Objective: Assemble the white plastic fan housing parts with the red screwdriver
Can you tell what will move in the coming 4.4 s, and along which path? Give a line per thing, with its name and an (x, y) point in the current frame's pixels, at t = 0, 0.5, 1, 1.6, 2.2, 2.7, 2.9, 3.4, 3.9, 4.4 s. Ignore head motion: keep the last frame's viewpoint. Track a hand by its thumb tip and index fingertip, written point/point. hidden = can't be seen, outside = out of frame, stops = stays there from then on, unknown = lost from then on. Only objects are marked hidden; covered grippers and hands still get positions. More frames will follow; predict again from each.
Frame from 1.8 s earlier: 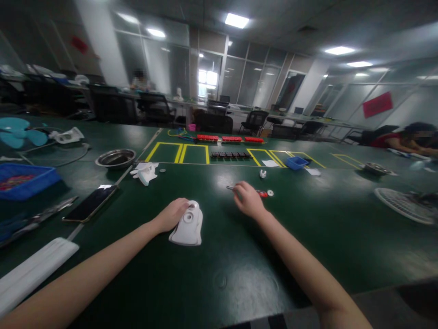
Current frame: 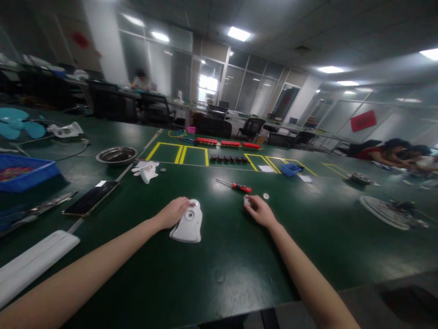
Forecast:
small white forked plastic joint: (247, 201) (241, 201) (241, 201) (241, 201) (241, 201) (241, 201) (241, 201) (241, 201) (241, 201) (223, 203)
round metal washer: (266, 196) hidden hidden hidden (250, 205) (249, 206) (248, 205) (250, 202) (251, 204) (252, 206)
right hand: (249, 204)/(248, 198) (257, 202)/(255, 199) (254, 200)/(251, 200) (252, 203)/(251, 200) (252, 205)/(252, 206) (251, 205)/(251, 206) (250, 204)/(250, 205) (252, 202)/(252, 202) (251, 202)/(249, 201) (223, 211)/(223, 204)

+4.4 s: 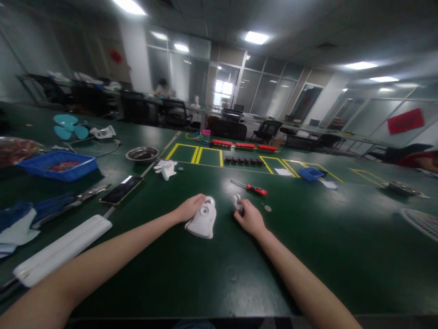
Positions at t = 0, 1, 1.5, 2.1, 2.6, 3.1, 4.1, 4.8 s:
white plastic fan housing base: (203, 219) (215, 235) (209, 237) (215, 228) (218, 230) (212, 233) (216, 227) (216, 231)
small white forked plastic joint: (237, 203) (238, 209) (216, 214) (209, 209) (215, 217) (214, 212) (213, 203) (214, 216)
left hand: (207, 196)/(209, 203) (224, 231)/(226, 209) (214, 214)/(215, 210) (217, 213)/(215, 205) (214, 217)/(218, 213) (215, 214)/(219, 212) (213, 209)/(215, 200) (219, 221)/(220, 212)
right hand: (238, 211)/(237, 204) (247, 207)/(240, 214) (221, 237)/(223, 209) (218, 235)/(221, 214) (219, 240)/(220, 216) (209, 244)/(210, 215) (218, 228)/(223, 205) (218, 228)/(223, 208)

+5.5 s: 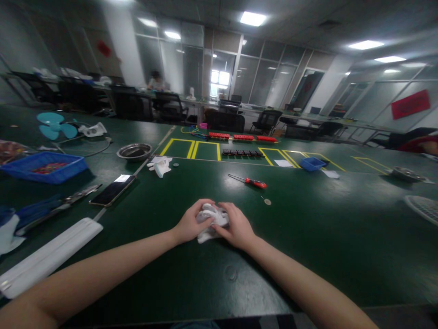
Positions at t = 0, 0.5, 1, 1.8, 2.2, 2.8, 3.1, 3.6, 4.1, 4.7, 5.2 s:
white plastic fan housing base: (212, 229) (212, 229) (212, 229) (212, 230) (212, 230) (212, 230) (212, 228) (212, 230) (212, 230) (218, 219) (218, 211)
small white forked plastic joint: (207, 212) (208, 212) (209, 212) (209, 211) (210, 212) (209, 212) (208, 209) (209, 213) (209, 211) (207, 208) (210, 193)
left hand: (213, 220)/(214, 205) (215, 221)/(212, 207) (215, 221)/(215, 207) (214, 219)/(214, 206) (215, 221)/(216, 207) (216, 222)/(217, 206) (215, 218)/(214, 207) (215, 221)/(217, 209) (215, 221)/(217, 209) (211, 229)/(213, 206) (209, 216)/(210, 208)
right hand: (215, 225)/(218, 205) (216, 228)/(219, 204) (216, 226)/(218, 204) (216, 227)/(218, 204) (216, 227)/(218, 205) (216, 227)/(218, 205) (216, 227)/(218, 204) (216, 227)/(218, 204) (216, 226)/(218, 205) (222, 232)/(222, 204) (232, 212)/(234, 211)

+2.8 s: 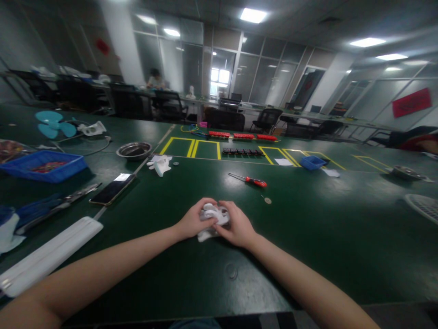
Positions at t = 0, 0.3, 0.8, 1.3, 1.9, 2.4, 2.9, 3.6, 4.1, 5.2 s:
white plastic fan housing base: (212, 228) (212, 227) (212, 229) (212, 228) (218, 218) (219, 210) (219, 211) (207, 203) (206, 200) (211, 211)
small white forked plastic joint: (209, 211) (209, 208) (210, 211) (210, 210) (208, 207) (211, 191) (210, 192) (206, 186) (205, 185) (205, 189)
round metal washer: (268, 200) (268, 200) (268, 200) (268, 200) (268, 200) (268, 200) hidden hidden (235, 203) hidden
left hand: (216, 221)/(217, 204) (215, 216)/(215, 206) (215, 220)/(217, 208) (215, 220)/(217, 208) (211, 227)/(213, 205) (209, 215)/(210, 207) (213, 212)/(222, 198) (201, 196)/(208, 189) (201, 194)/(209, 189) (208, 207)/(215, 195)
right hand: (216, 226)/(218, 203) (216, 226)/(219, 203) (216, 226)/(219, 203) (216, 225)/(218, 203) (223, 231)/(222, 202) (232, 211)/(234, 210) (265, 199)/(270, 201) (241, 206)/(244, 206) (238, 204)/(236, 203) (213, 204)/(216, 203)

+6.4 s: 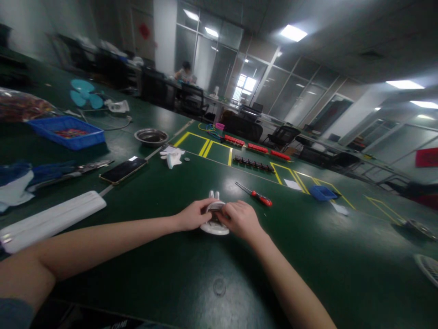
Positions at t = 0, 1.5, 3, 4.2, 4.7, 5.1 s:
right hand: (219, 212)/(226, 215) (217, 213)/(229, 215) (217, 218)/(216, 197) (218, 218)/(216, 202) (265, 213)/(266, 212) (262, 215)/(260, 215)

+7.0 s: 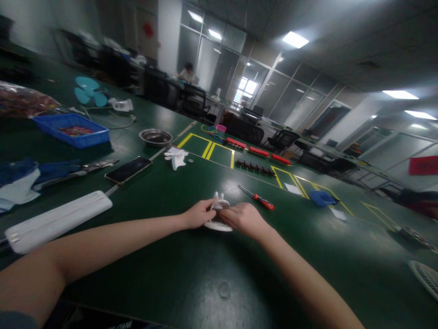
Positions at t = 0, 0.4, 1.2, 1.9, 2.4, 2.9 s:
white plastic fan housing base: (218, 219) (219, 219) (220, 219) (220, 220) (210, 193) (202, 187)
small white forked plastic joint: (219, 196) (218, 197) (218, 196) (219, 197) (203, 180) (191, 177)
red-handled screwdriver: (259, 199) (259, 199) (259, 199) (259, 199) (258, 204) (250, 207)
left hand: (216, 213)/(226, 205) (216, 213)/(226, 206) (219, 216)/(226, 206) (219, 215)/(225, 206) (209, 193)/(213, 186) (201, 183)/(203, 176)
right hand: (222, 217)/(224, 217) (221, 214)/(228, 214) (222, 212)/(230, 218) (261, 211)/(269, 201) (258, 213)/(263, 210) (254, 218)/(257, 212)

